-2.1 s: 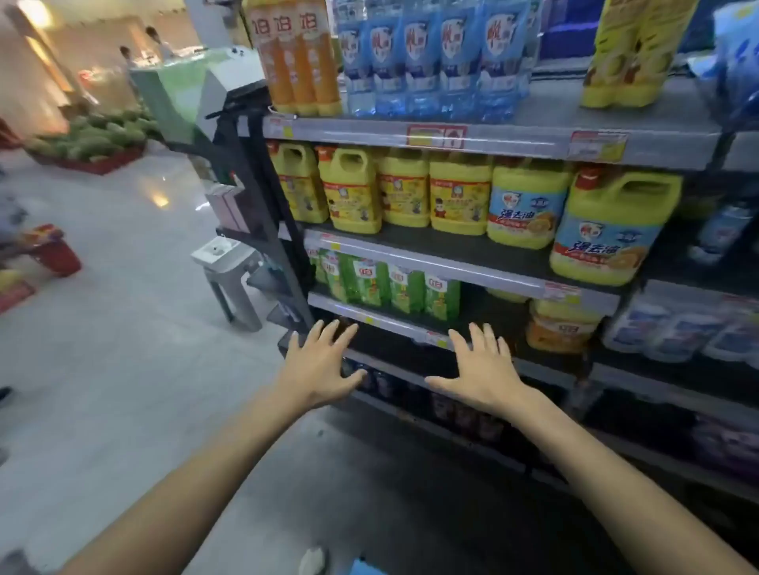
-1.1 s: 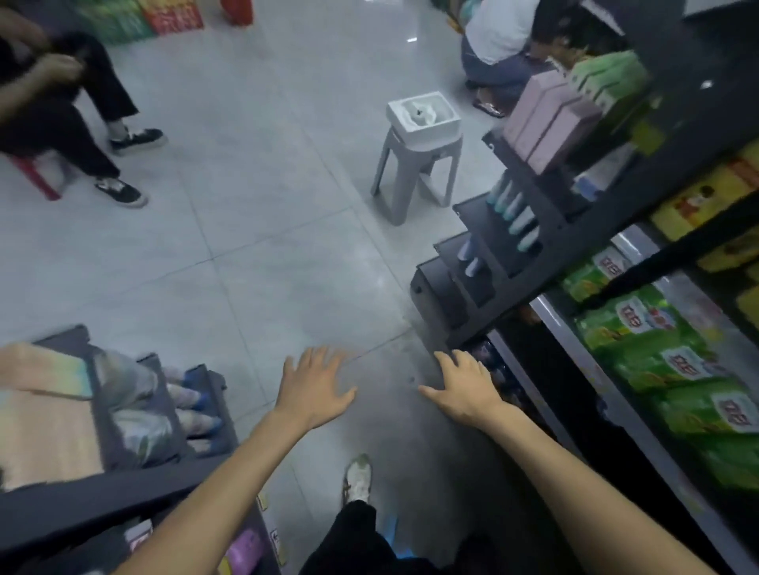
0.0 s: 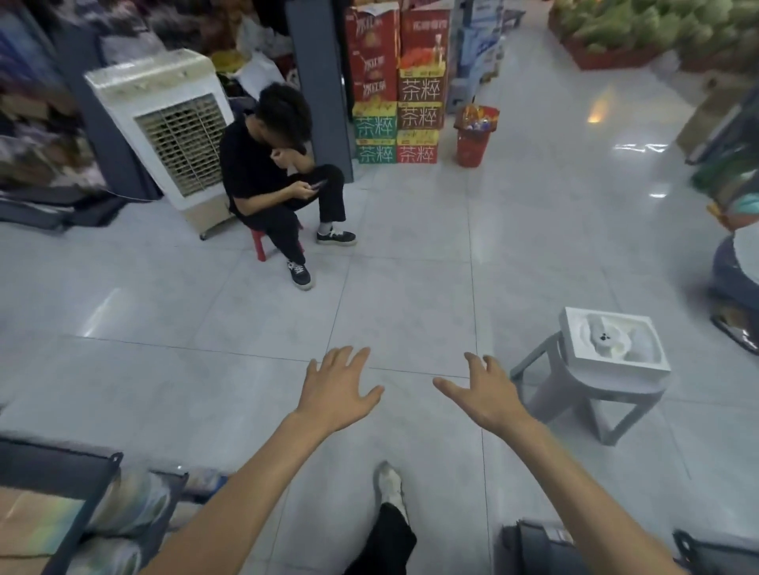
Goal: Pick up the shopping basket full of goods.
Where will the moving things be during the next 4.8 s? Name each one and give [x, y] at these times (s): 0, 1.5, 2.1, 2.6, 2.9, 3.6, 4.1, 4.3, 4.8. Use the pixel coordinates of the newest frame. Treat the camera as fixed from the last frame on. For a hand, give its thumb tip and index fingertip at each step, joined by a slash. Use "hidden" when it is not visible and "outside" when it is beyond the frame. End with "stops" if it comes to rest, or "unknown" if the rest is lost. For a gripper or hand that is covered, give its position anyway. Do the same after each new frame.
left hand: [381, 385]/[365, 345] [494, 114]/[482, 111] [503, 70]/[494, 72] [525, 55]/[515, 56] [522, 49]/[513, 47] [506, 41]/[494, 45] [508, 38]/[495, 43] [503, 40]/[490, 45] [493, 46]/[484, 58]
right hand: [437, 377]/[468, 352] [521, 126]/[535, 118] [529, 81]/[542, 76] [548, 57]/[555, 55] [547, 35]/[546, 47] [525, 32]/[526, 36] [518, 31]/[512, 34] [510, 33]/[502, 39] [496, 45]/[486, 49]

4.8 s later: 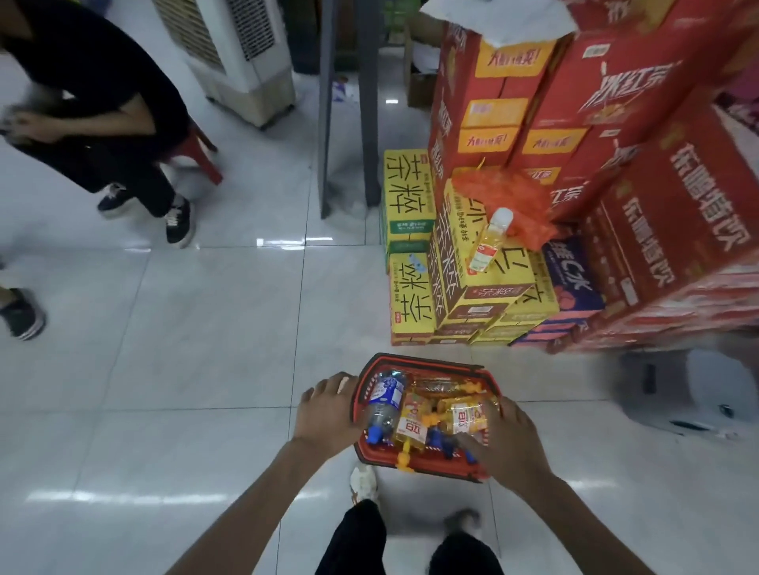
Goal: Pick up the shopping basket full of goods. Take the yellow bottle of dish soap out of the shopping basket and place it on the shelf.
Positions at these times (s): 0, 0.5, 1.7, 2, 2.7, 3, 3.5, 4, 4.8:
red shopping basket with goods: [426, 416] [426, 416] [428, 418] [426, 424] [394, 462] [342, 452] [245, 395] [128, 380] outside
yellow dish soap pump bottle: [466, 416] [466, 416] [466, 415] [464, 418] [446, 421] [389, 400] [263, 328] [113, 306] outside
yellow dish soap pump bottle: [414, 420] [414, 420] [412, 420] [412, 426] [370, 480] [312, 488] [215, 423] [91, 403] outside
left hand: [376, 407]/[355, 380] [401, 430]/[385, 409] [372, 393]/[364, 395] [367, 403]/[359, 405] [273, 486]/[262, 503] [207, 518]/[193, 549] [109, 492]/[103, 515] outside outside
right hand: [453, 427]/[481, 395] [497, 429]/[510, 407] [499, 413]/[497, 412] [495, 408]/[496, 416] [483, 379]/[492, 392] [429, 346]/[436, 358] [293, 279]/[302, 282] [130, 259]/[146, 260] outside

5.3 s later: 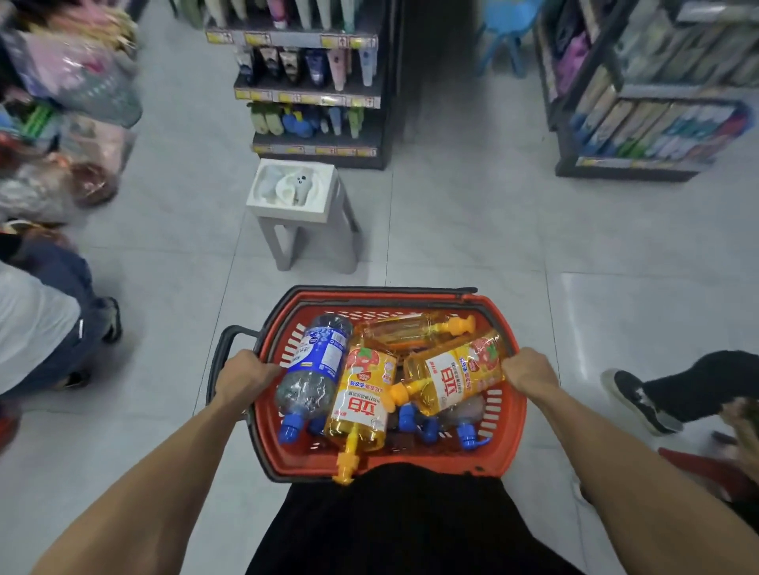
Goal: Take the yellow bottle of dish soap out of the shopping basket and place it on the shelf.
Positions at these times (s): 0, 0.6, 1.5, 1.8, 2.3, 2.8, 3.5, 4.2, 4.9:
red shopping basket with goods: [387, 384] [395, 244] [458, 88] [468, 52] outside outside outside outside outside
yellow dish soap pump bottle: [453, 372] [448, 224] [502, 58] [510, 16] outside outside outside outside outside
yellow dish soap pump bottle: [362, 395] [370, 242] [442, 81] [450, 45] outside outside outside outside outside
left hand: [279, 370]/[265, 375] [305, 208]/[294, 214] [392, 49]/[380, 57] [404, 8]/[395, 19] outside outside outside outside outside
right hand: [505, 360]/[508, 370] [494, 210]/[501, 217] [532, 45]/[541, 50] [539, 11]/[545, 18] outside outside outside outside outside

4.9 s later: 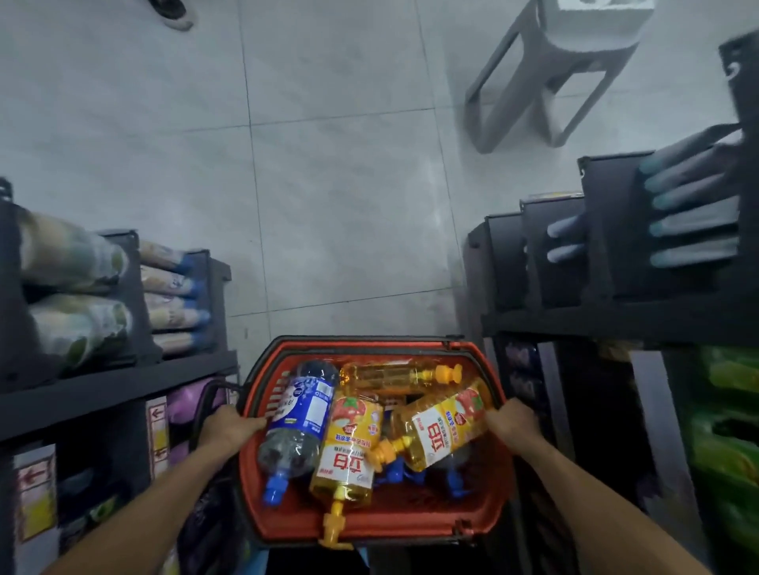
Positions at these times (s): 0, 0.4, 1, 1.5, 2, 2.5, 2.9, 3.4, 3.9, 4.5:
red shopping basket with goods: [375, 441] [376, 372] [376, 356] stops
yellow dish soap pump bottle: [441, 426] [426, 365] [415, 358] [417, 357] [417, 357] [417, 357] [417, 357] [417, 357] [418, 381] [427, 357]
yellow dish soap pump bottle: [349, 447] [358, 382] [359, 367] stops
left hand: [267, 422]/[252, 425] [298, 366]/[281, 370] [310, 361]/[295, 353] [335, 385]/[328, 361] [397, 392]/[393, 360] [385, 383]/[394, 355] [389, 397]/[397, 371] [397, 417]/[401, 394] [416, 449]/[425, 422] [417, 396]/[427, 363]
right hand: [483, 416]/[492, 429] [457, 355]/[466, 356] [440, 355]/[452, 351] [416, 398]/[423, 387] [416, 397]/[422, 380] [415, 377]/[416, 356] [408, 392]/[415, 367] [416, 428]/[424, 405] [437, 439]/[447, 422] [444, 418]/[452, 401]

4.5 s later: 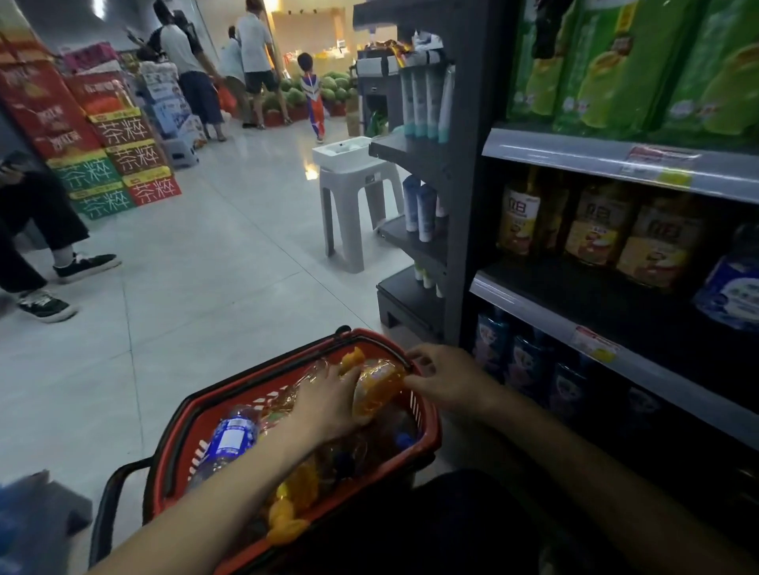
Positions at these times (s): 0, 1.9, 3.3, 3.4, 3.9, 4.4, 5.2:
yellow dish soap pump bottle: [375, 389] [518, 322] [580, 245] [580, 243] [575, 233] stops
left hand: [373, 417]/[359, 363] [506, 318]/[507, 300] [566, 262]/[551, 236] [567, 257]/[548, 233] [565, 245]/[554, 226] [561, 261]/[550, 240] [352, 397]/[348, 351]
right hand: [402, 378]/[401, 356] [519, 364]/[531, 324] [559, 267]/[599, 255] [562, 262]/[598, 251] [563, 257]/[593, 246] [555, 270]/[591, 248] [380, 385]/[402, 332]

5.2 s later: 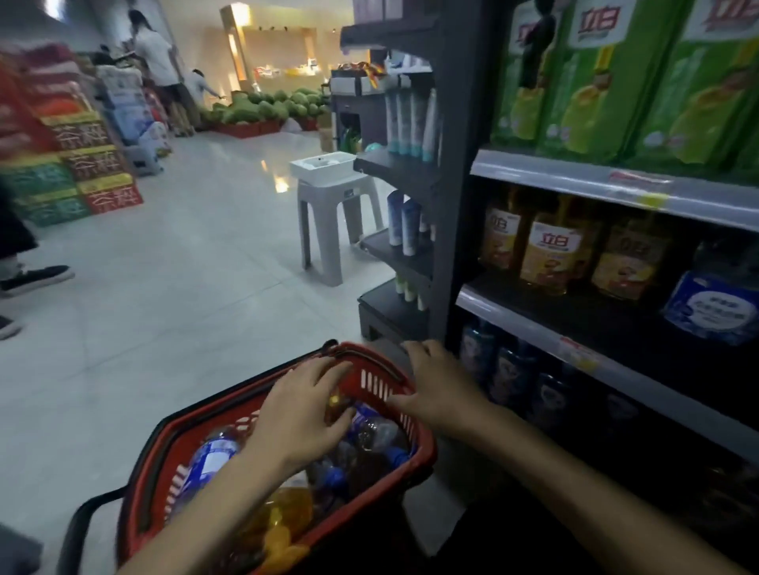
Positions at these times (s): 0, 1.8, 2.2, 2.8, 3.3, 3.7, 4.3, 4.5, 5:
yellow dish soap pump bottle: [282, 504] [257, 488] [291, 489] [354, 412] [447, 386] [569, 364] [625, 317] [626, 298] [623, 278]
left hand: [355, 410]/[349, 363] [296, 503]/[268, 442] [245, 488]/[328, 436] [300, 386]/[333, 334] [452, 387]/[408, 347] [544, 362]/[534, 337] [624, 328]/[606, 304] [625, 309]/[607, 281] [594, 304]/[587, 282]
right hand: [383, 398]/[402, 343] [369, 480]/[362, 465] [320, 514]/[324, 446] [350, 451]/[356, 403] [423, 412]/[433, 382] [518, 388]/[538, 360] [586, 353]/[603, 332] [588, 336]/[607, 322] [585, 304]/[617, 298]

